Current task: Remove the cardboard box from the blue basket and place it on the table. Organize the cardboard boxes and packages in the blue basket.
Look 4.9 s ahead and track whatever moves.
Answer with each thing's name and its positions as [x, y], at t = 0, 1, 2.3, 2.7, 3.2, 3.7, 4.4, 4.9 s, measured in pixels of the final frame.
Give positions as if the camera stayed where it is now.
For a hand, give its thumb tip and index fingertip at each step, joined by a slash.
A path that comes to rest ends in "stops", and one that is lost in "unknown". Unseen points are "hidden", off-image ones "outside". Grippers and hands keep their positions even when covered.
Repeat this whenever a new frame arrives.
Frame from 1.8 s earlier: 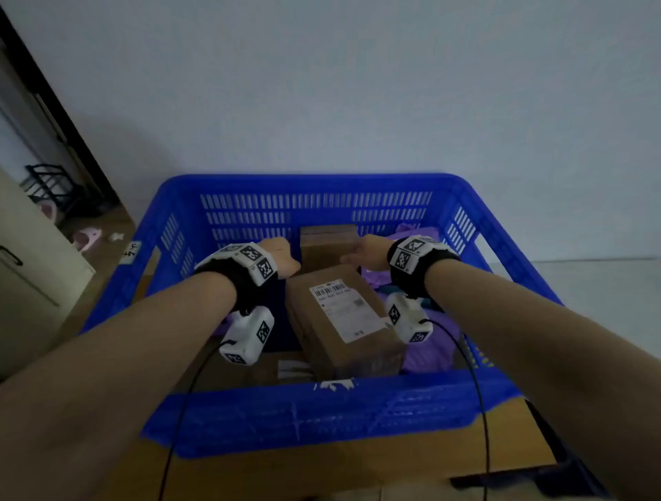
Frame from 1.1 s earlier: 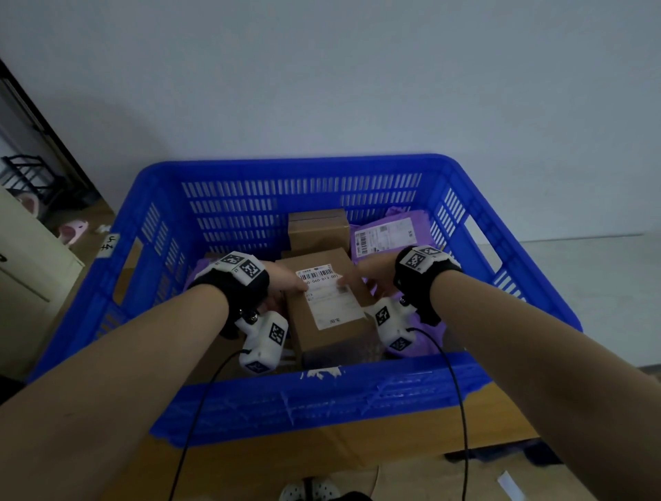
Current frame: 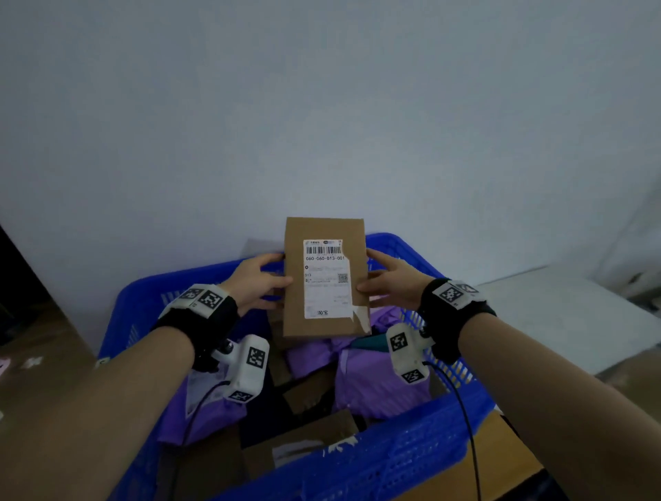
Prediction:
cardboard box with white shipping label: [325, 277] [518, 204] [506, 330] [514, 326] [516, 335] [516, 335] hidden hidden
left hand: [294, 282]/[286, 257] [491, 206]/[485, 192] [501, 333]/[485, 324] [505, 317]/[494, 311] [531, 260]/[517, 255] [447, 237]/[436, 235] [264, 310]/[259, 307] [232, 348]/[227, 349]
right hand: [359, 291]/[355, 252] [549, 225]/[547, 194] [540, 330]/[526, 319] [539, 317]/[533, 310] [556, 264]/[548, 257] [483, 235]/[478, 226] [333, 295]/[333, 287] [292, 325]/[296, 324]

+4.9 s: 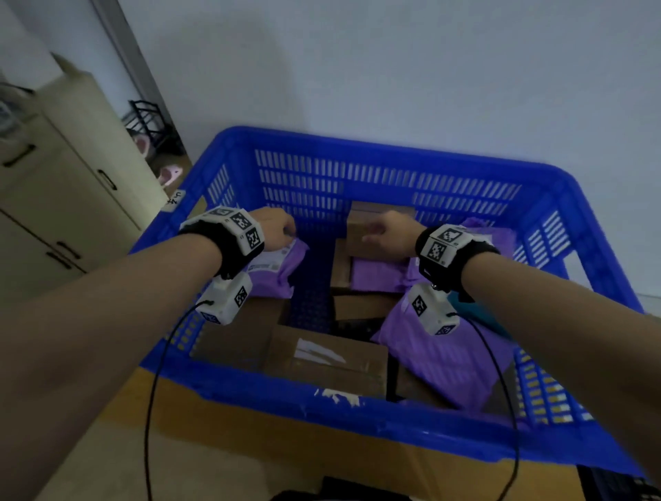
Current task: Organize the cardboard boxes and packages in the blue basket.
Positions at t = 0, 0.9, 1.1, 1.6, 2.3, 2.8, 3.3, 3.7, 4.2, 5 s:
taped cardboard box with white streak: [326, 362] [326, 362] [326, 362] [323, 354] [322, 309] [307, 265] [317, 268] [316, 285] [310, 311] [331, 341]
left hand: [293, 234]/[291, 231] [296, 315]/[272, 324] [290, 329]/[266, 333] [301, 333]/[275, 335] [304, 264]/[279, 277] [299, 222]/[282, 224] [285, 277]/[302, 199] [287, 282]/[298, 238] [288, 286]/[288, 274] [306, 307]/[301, 313]
right hand: [364, 237]/[371, 238] [350, 316]/[355, 320] [359, 325]/[374, 336] [359, 346]/[369, 351] [379, 296]/[380, 303] [369, 245]/[376, 257] [381, 253]/[390, 262] [384, 260]/[390, 257] [400, 325]/[379, 286] [400, 346]/[374, 311]

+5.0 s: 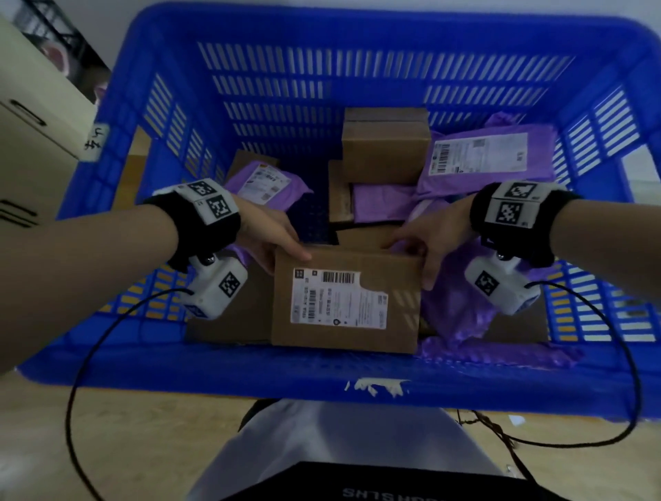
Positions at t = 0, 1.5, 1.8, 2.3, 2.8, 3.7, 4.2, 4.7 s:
taped cardboard box with white streak: [346, 300] [339, 301] [348, 309] [352, 307] [354, 314] stops
purple mailer bag with label: [454, 294] [482, 286] [475, 289] [445, 286] [455, 266] [421, 256] [352, 66] [351, 98]
left hand: [309, 259]/[302, 262] [286, 288]/[315, 254] [304, 287]/[318, 265] [306, 291]/[326, 267] [362, 245]/[362, 233] [363, 241]/[365, 233] [278, 115]/[275, 73] [241, 89]/[272, 60]
right hand: [423, 288]/[385, 248] [473, 272]/[414, 235] [473, 272]/[417, 238] [437, 285]/[391, 249] [459, 236]/[443, 208] [452, 242]/[435, 216] [486, 40]/[438, 117] [420, 121]/[414, 105]

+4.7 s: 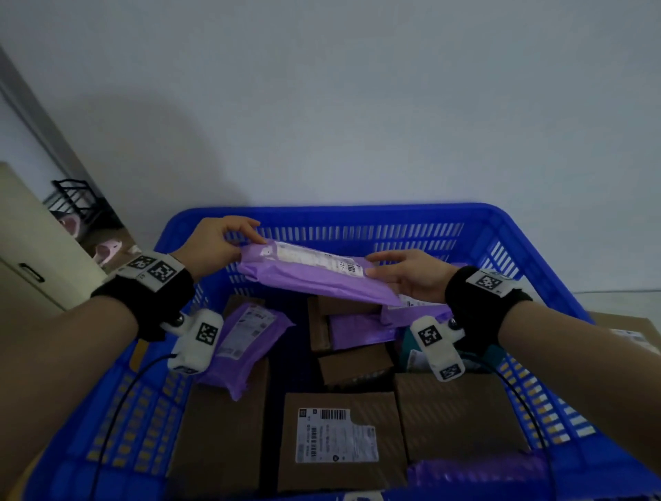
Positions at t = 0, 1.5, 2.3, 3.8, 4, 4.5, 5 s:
purple mailer bag with label: [318, 272] [342, 435] stops
purple mailer bag with label: [475, 471] hidden [500, 456] [338, 303] [341, 294] [344, 390] [331, 420]
left hand: [243, 260]/[266, 243] [321, 377]/[322, 359] [484, 464]/[489, 460] [325, 270]/[322, 273] [312, 298]/[302, 275] [305, 364]/[303, 361] [296, 396]/[299, 380]
right hand: [369, 271]/[363, 261] [420, 389]/[395, 371] [477, 381]/[457, 373] [372, 279]/[368, 265] [378, 271]/[378, 261] [390, 373]/[403, 389] [379, 415]/[392, 425]

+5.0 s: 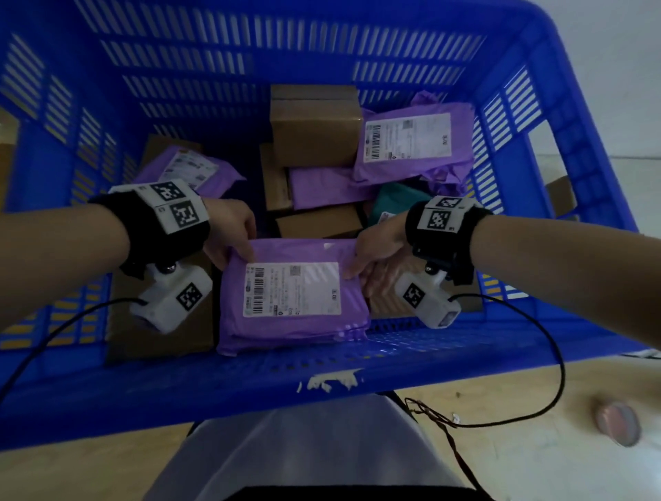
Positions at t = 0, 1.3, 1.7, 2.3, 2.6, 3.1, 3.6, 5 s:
cardboard box with torn sticker: [413, 291] [407, 282] [416, 274] [432, 259] [441, 244] [448, 228] [469, 177] [431, 242]
left hand: [252, 261]/[255, 244] [384, 248]/[366, 260] unknown
right hand: [346, 278]/[357, 286] [451, 251]/[451, 257] unknown

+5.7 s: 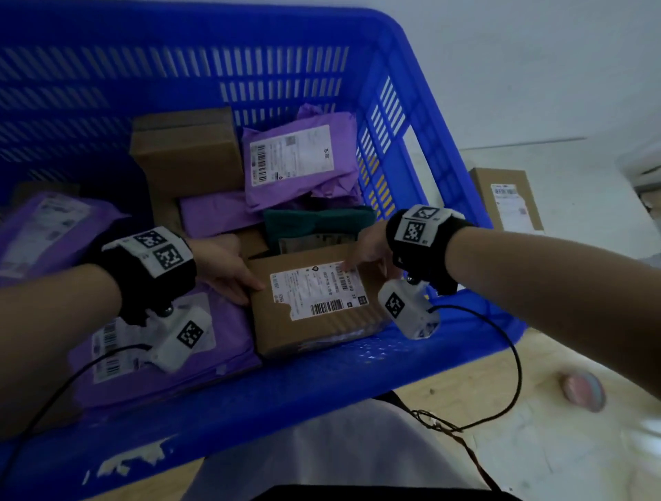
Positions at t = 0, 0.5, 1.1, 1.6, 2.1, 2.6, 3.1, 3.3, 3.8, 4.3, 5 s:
purple mailer bag with label: [299, 158] [299, 158] [298, 156] [304, 149] [304, 231] [322, 304] stops
teal mailer bag with label: [316, 227] [316, 227] [316, 227] [316, 227] [316, 227] [316, 227] [316, 227] [320, 236] [302, 192] [218, 183] [167, 321]
left hand: [259, 290]/[254, 288] [267, 291]/[266, 279] [260, 181]/[247, 191] [261, 166]/[260, 165] [238, 210]/[247, 214] [261, 293]/[269, 287] [269, 241]/[261, 213] [278, 233]/[276, 223] [249, 157]/[249, 155] [131, 148]/[125, 142] [63, 308]/[76, 291]
right hand: [344, 265]/[362, 270] [344, 272]/[351, 270] [330, 136]/[345, 118] [340, 133]/[362, 102] [354, 203]/[349, 186] [355, 265]/[361, 259] [359, 224]/[365, 190] [359, 211]/[367, 196] [359, 153]/[364, 156] [292, 174]/[282, 163] [228, 298]/[222, 294]

